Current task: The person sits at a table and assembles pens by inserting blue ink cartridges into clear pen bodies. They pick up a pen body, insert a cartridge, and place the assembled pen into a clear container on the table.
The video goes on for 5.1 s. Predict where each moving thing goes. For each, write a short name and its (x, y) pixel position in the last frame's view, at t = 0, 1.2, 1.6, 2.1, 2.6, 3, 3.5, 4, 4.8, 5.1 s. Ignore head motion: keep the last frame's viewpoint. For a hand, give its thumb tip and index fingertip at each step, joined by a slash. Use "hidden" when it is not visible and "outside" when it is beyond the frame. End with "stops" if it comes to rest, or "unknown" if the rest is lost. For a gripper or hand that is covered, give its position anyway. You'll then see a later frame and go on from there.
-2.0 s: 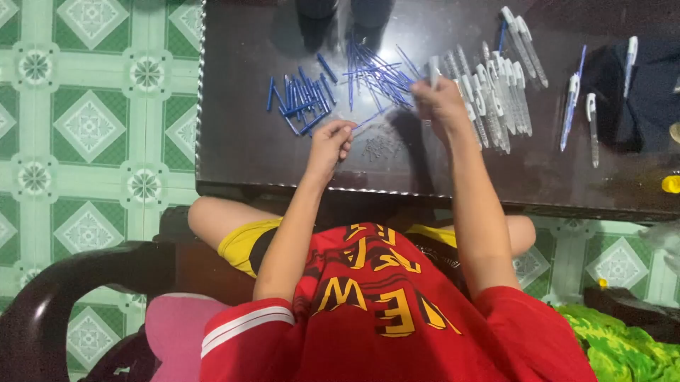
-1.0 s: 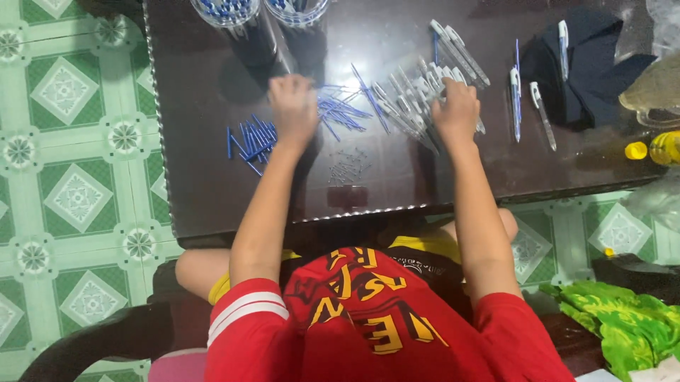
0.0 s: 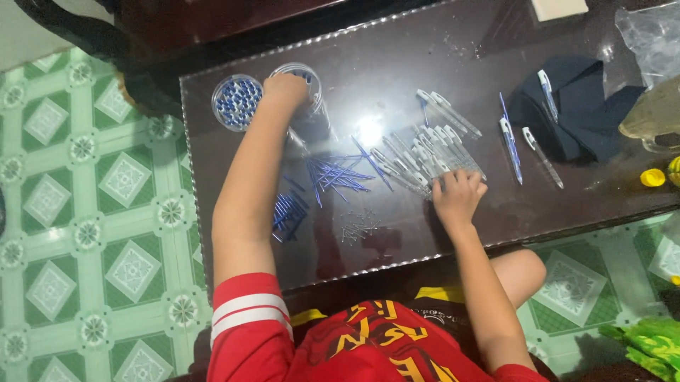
clear pen with white clip: hidden (336, 244) (348, 270) (367, 284) (385, 280) (369, 257) (358, 245) (359, 244) (363, 246) (363, 255)
left hand: (300, 95)/(299, 95) (309, 249)/(320, 240) (321, 272)/(325, 293) (345, 291)/(335, 296) (352, 285)/(342, 286) (334, 251)/(324, 272) (336, 240)/(340, 250) (333, 242)/(333, 243) (342, 244)/(350, 239) (342, 248)/(351, 244)
right hand: (439, 182)/(443, 180) (347, 248)/(339, 235) (357, 268)/(349, 261) (371, 280)/(374, 289) (384, 264)/(413, 294) (376, 253)/(373, 258) (369, 249)/(349, 240) (357, 246)/(343, 232) (360, 235)/(378, 256) (357, 243)/(372, 266)

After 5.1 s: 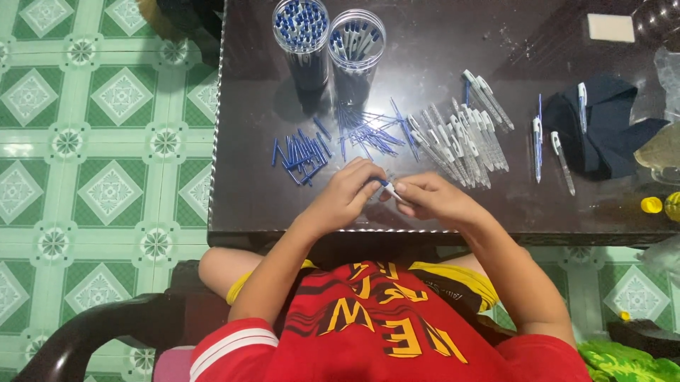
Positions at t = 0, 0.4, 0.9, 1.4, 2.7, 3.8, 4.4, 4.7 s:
clear pen with white clip: (396, 193) (398, 214) (400, 221) (402, 201) (372, 128) (407, 166) (404, 173) (435, 159)
left hand: (378, 182)/(387, 181) (379, 198)/(386, 200) (387, 198)/(378, 216) (335, 162)/(329, 197) (366, 119)/(367, 132) (366, 146)/(370, 142) (392, 167)/(392, 165) (391, 166)/(392, 162)
right hand: (393, 181)/(402, 206) (405, 219)/(393, 220) (407, 229)/(391, 225) (405, 212)/(395, 199) (387, 142)/(365, 122) (406, 179)/(405, 170) (406, 174)/(403, 176) (440, 125)/(438, 134)

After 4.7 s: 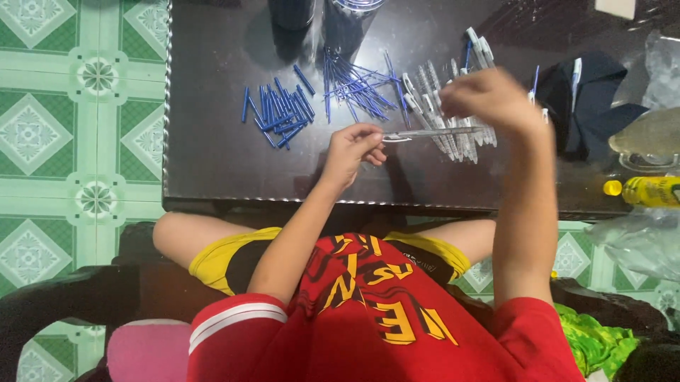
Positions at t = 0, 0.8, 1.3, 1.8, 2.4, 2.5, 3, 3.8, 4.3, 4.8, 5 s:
clear pen with white clip: (430, 133) (420, 119) (441, 115) (422, 128) (459, 140) (464, 144) (477, 100) hidden hidden hidden hidden
left hand: (382, 136)/(383, 131) (373, 133)/(375, 129) (341, 135)/(342, 131) (321, 138)/(323, 137) (410, 151)/(413, 139) (407, 147)/(409, 143) (377, 140)/(382, 137) outside outside (351, 13)/(353, 5) (361, 157)/(364, 155)
right hand: (445, 96)/(440, 106) (463, 115)/(466, 94) (443, 111)/(440, 107) (416, 131)/(416, 131) (466, 136)/(457, 135) (471, 139)/(461, 138) (472, 97)/(481, 99) (490, 171)/(488, 170) (484, 169)/(483, 169) (489, 167)/(491, 164) (414, 180)/(428, 149)

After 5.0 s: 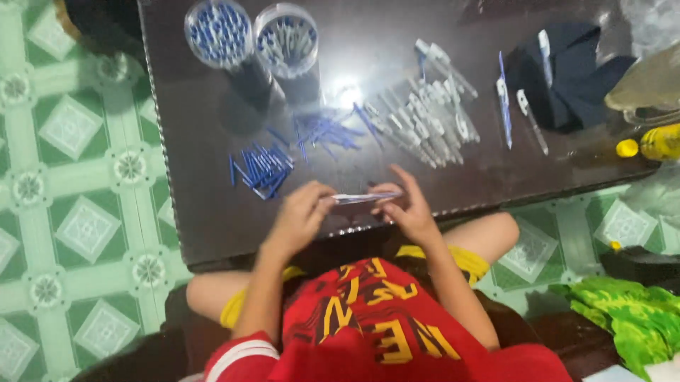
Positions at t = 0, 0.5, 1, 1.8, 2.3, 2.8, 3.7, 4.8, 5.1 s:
clear pen with white clip: (364, 197) (319, 202) (306, 205) (309, 202) (308, 203) (310, 204) (319, 197) stops
left hand: (328, 200)/(332, 196) (295, 215)/(300, 213) (288, 220)/(291, 216) (292, 217)/(292, 215) (291, 218)/(292, 215) (293, 221)/(293, 217) (308, 217)/(301, 215) (260, 205)/(244, 201) (255, 209)/(243, 206)
right hand: (392, 204)/(401, 169) (453, 86)/(457, 81) (434, 85)/(437, 80) (366, 180)/(369, 169) (427, 87)/(430, 90) (422, 60)/(424, 58) (369, 147)/(369, 139) (505, 132)/(509, 130) (509, 137)/(515, 135)

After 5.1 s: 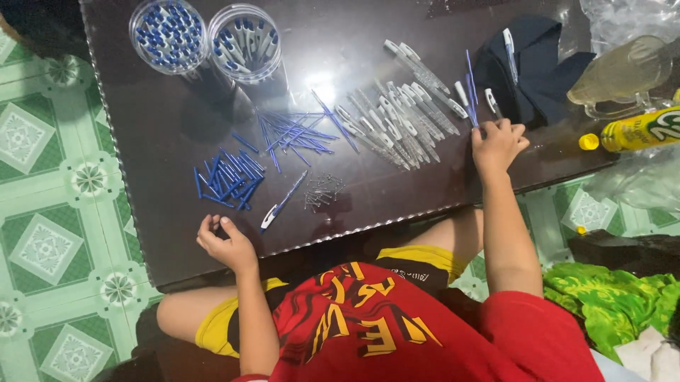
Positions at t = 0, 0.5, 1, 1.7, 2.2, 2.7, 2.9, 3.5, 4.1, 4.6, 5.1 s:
clear pen with white clip: (284, 201) (284, 201) (284, 201) (284, 201) (284, 195) (276, 197) (284, 185) (315, 238) (319, 243) (323, 247) (350, 243)
blue pen plunger: hidden hidden hidden hidden hidden hidden hidden hidden hidden (280, 257) (298, 260)
white-clip pen with blue refill: (474, 106) (480, 108) (476, 111) (503, 97) stops
clear pen barrel with white clip: (496, 109) (496, 109) (498, 109) (521, 120) (518, 105) stops
left hand: (221, 217)/(207, 215) (217, 220)/(208, 217) (215, 221)/(207, 218) (218, 218)/(211, 215) (289, 220)/(266, 220) (262, 216)/(258, 215) (246, 227)/(233, 217) (269, 259)/(271, 253) (279, 271)/(279, 263) (272, 249)/(271, 271) (291, 253)/(296, 242)
right hand: (476, 129)/(482, 127) (482, 129)/(487, 130) (489, 119)/(499, 111) (488, 88)/(502, 85) (360, 177)/(353, 162) (298, 175)/(293, 171) (302, 187)/(300, 179) (335, 221)/(338, 212) (350, 207)/(339, 234) (376, 229)/(348, 250) (307, 243)/(305, 241)

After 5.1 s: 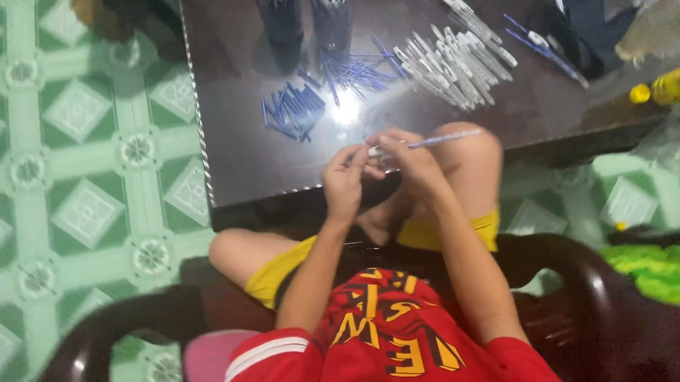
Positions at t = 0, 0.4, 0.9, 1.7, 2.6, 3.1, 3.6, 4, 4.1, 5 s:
clear pen with white clip: (421, 144) (455, 137) (484, 124) (446, 122) (417, 105) (431, 80) (446, 59) hidden hidden hidden
blue pen plunger: (369, 162) (393, 152) (411, 135) (282, 122) hidden hidden hidden hidden hidden hidden
thin blue ink refill: hidden hidden hidden hidden (372, 124) (346, 79) hidden hidden hidden hidden
left hand: (364, 152)/(368, 146) (387, 142)/(392, 155) (398, 136)/(396, 144) (294, 116)/(288, 115) (378, 122)/(378, 118) (331, 87)/(326, 83) (333, 76)/(314, 66) (311, 84)/(310, 78) (309, 47)/(307, 40) outside
right hand: (385, 133)/(379, 139) (418, 137)/(398, 143) (447, 117)/(429, 122) (410, 114)/(406, 116) (394, 100)/(392, 105) (433, 72)/(425, 74) (438, 58)/(444, 68) (439, 63)/(451, 61) (440, 64)/(452, 62) (429, 109)/(430, 117)

